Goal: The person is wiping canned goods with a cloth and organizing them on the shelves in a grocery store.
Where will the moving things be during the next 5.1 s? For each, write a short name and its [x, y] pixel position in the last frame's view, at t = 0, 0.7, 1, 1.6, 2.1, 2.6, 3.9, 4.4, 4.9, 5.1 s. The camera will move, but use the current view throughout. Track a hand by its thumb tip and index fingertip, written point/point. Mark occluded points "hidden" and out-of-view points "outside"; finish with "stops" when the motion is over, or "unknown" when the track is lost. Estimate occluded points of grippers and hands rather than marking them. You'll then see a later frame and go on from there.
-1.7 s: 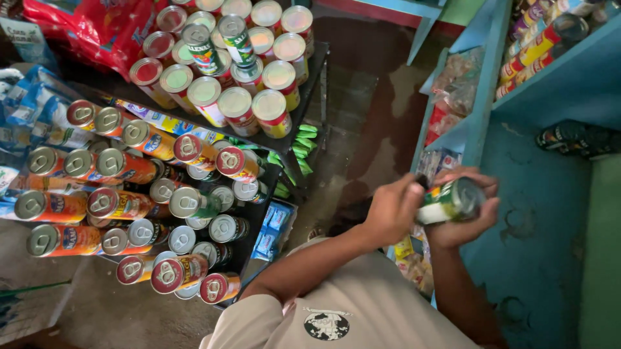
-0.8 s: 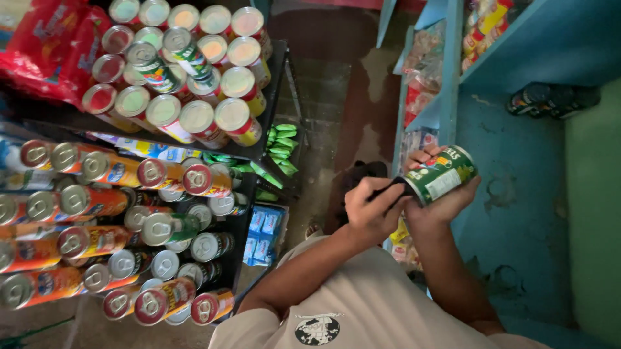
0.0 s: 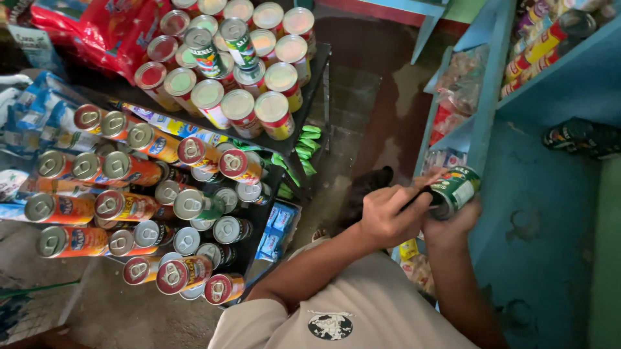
black cloth: [423, 198] [432, 205] [434, 194] [458, 182] [389, 178] [365, 179] [355, 190] [358, 189] [353, 193] [348, 185]
dark green sardine can: [451, 192] [448, 188] [455, 186] [453, 181] [414, 192] [528, 156] [576, 169] [577, 164] hidden hidden
left hand: [421, 206]/[431, 197] [436, 217]/[444, 212] [431, 204]/[436, 196] [464, 196]/[467, 169] [406, 134]/[399, 142] [368, 167]/[360, 173] [351, 184]/[342, 192] [353, 183]/[344, 192] [359, 187]/[339, 186] [357, 188]/[340, 178]
right hand: [467, 188]/[447, 176] [474, 179]/[443, 168] [482, 174]/[452, 164] [486, 171]/[457, 163] [431, 168]/[411, 162] [517, 155]/[542, 161] [579, 182]/[578, 176] [580, 177]/[581, 171] [544, 166]/[572, 165] [425, 124]/[437, 118]

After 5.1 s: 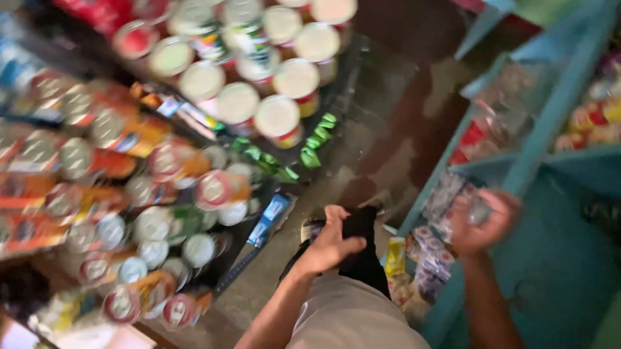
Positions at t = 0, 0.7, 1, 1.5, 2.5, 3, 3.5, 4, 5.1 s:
black cloth: [351, 233] [279, 266] [276, 269] [308, 285] [356, 281] [412, 264] [519, 265] [503, 247] [502, 294]
dark green sardine can: [246, 31] [246, 31] [247, 26] [388, 220] [384, 252] [431, 258] [513, 283] [475, 259] [485, 289]
left hand: [360, 240]/[345, 219] [292, 260]/[294, 257] [298, 261]/[296, 256] [310, 299]/[307, 280] [347, 290]/[343, 290] [397, 280]/[411, 270] [501, 269]/[507, 264] [495, 258]/[503, 245] [494, 314]/[520, 303]
right hand: [464, 199]/[480, 197] [248, 39]/outside [245, 34]/outside [392, 243]/[384, 198] [382, 288]/[383, 225] [431, 293]/[432, 241] [545, 320]/[526, 253] [520, 276]/[505, 239] [526, 348]/[498, 254]

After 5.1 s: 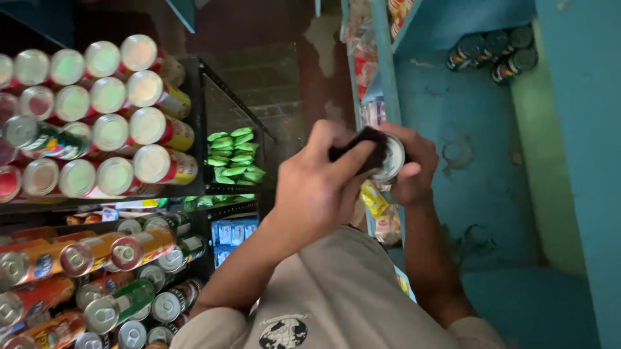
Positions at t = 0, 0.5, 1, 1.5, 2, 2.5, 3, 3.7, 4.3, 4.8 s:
black cloth: [364, 150] [387, 196] [369, 195] [397, 172] [384, 159] [383, 161] [392, 159] [351, 167] [380, 167] [378, 188]
dark green sardine can: [386, 160] [402, 181] [407, 178] [414, 187] [405, 173] [409, 134] [387, 145] [412, 139] [437, 171] [451, 175]
left hand: [372, 168]/[376, 148] [380, 212]/[400, 183] [370, 208]/[386, 187] [393, 188]/[409, 168] [378, 177]/[395, 154] [398, 177]/[405, 154] [389, 175]/[403, 169] [342, 127]/[350, 125] [400, 171]/[389, 158] [366, 151]/[379, 169]
right hand: [417, 176]/[377, 130] [431, 208]/[402, 156] [433, 206]/[408, 154] [436, 218]/[411, 161] [426, 198]/[406, 146] [445, 125]/[395, 108] [416, 116]/[380, 129] [459, 125]/[425, 119] [489, 177]/[462, 143] [506, 188]/[476, 148]

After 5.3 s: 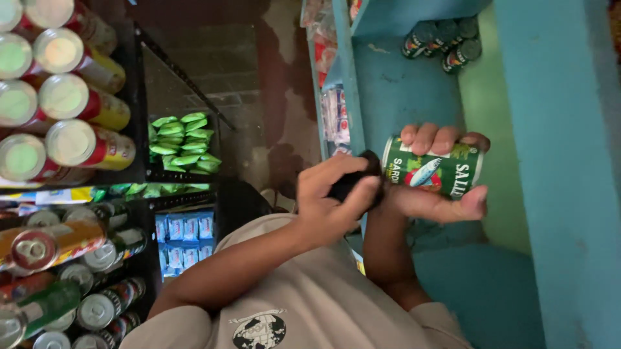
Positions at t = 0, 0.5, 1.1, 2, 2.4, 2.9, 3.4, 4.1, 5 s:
black cloth: [357, 182] [369, 186] [339, 146] [340, 137] [308, 152] [331, 164] [313, 166] [287, 127] [301, 146]
dark green sardine can: [433, 167] [429, 163] [401, 122] [380, 125] [396, 117] [352, 143] [340, 147] [455, 74] [447, 64]
left hand: [376, 178]/[374, 166] [385, 173]/[380, 169] [348, 130]/[348, 122] [352, 130]/[360, 131] [319, 112]/[322, 110] [349, 98]/[335, 111] [348, 105]/[331, 117] [270, 101]/[270, 130] [283, 127]/[282, 154]
right hand: [492, 195]/[469, 144] [483, 184]/[465, 137] [447, 115]/[406, 86] [418, 109]/[388, 100] [426, 110]/[396, 81] [383, 113]/[346, 108] [353, 133]/[339, 105] [443, 72]/[474, 68] [434, 71]/[447, 71]

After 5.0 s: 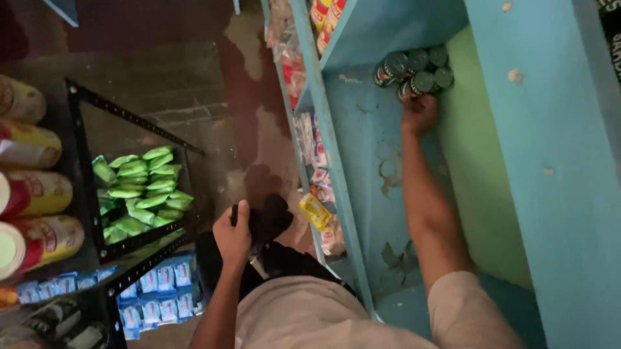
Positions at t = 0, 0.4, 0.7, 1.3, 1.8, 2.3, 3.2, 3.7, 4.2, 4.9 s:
black cloth: [264, 219] [218, 223] [141, 280] [186, 295] [186, 288] [186, 281] [176, 294] [172, 296] [177, 287] [183, 316]
left hand: [240, 200]/[243, 231] [227, 211]/[216, 213] [164, 290]/[128, 276] [211, 273]/[189, 258] [205, 286]/[181, 275] [202, 286]/[180, 276] [193, 294]/[174, 287] [187, 298]/[171, 295] [189, 290]/[173, 283] [177, 306]/[170, 295]
right hand: [402, 95]/[416, 93] [333, 144]/[345, 124] [213, 246]/[209, 231] outside outside outside outside outside unknown

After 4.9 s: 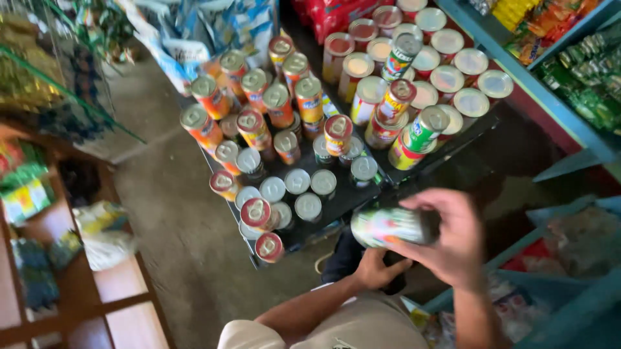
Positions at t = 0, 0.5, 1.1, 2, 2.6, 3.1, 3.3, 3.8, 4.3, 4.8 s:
black cloth: [390, 271] [517, 303] [541, 326] outside [557, 341] [530, 336] outside outside [519, 339] [547, 332]
dark green sardine can: [393, 227] [524, 280] [539, 318] outside outside [526, 346] outside [533, 337] outside [529, 339]
left hand: [405, 267]/[400, 255] [518, 323]/[525, 291] [541, 339]/[577, 318] outside outside outside outside outside outside [579, 347]/[586, 340]
right hand: [395, 245]/[420, 202] [559, 296]/[519, 264] [586, 325]/[550, 303] outside/[570, 340] outside/[585, 332] outside/[548, 327] outside/[577, 339] [593, 348]/[538, 301] outside/[547, 311] outside/[544, 309]

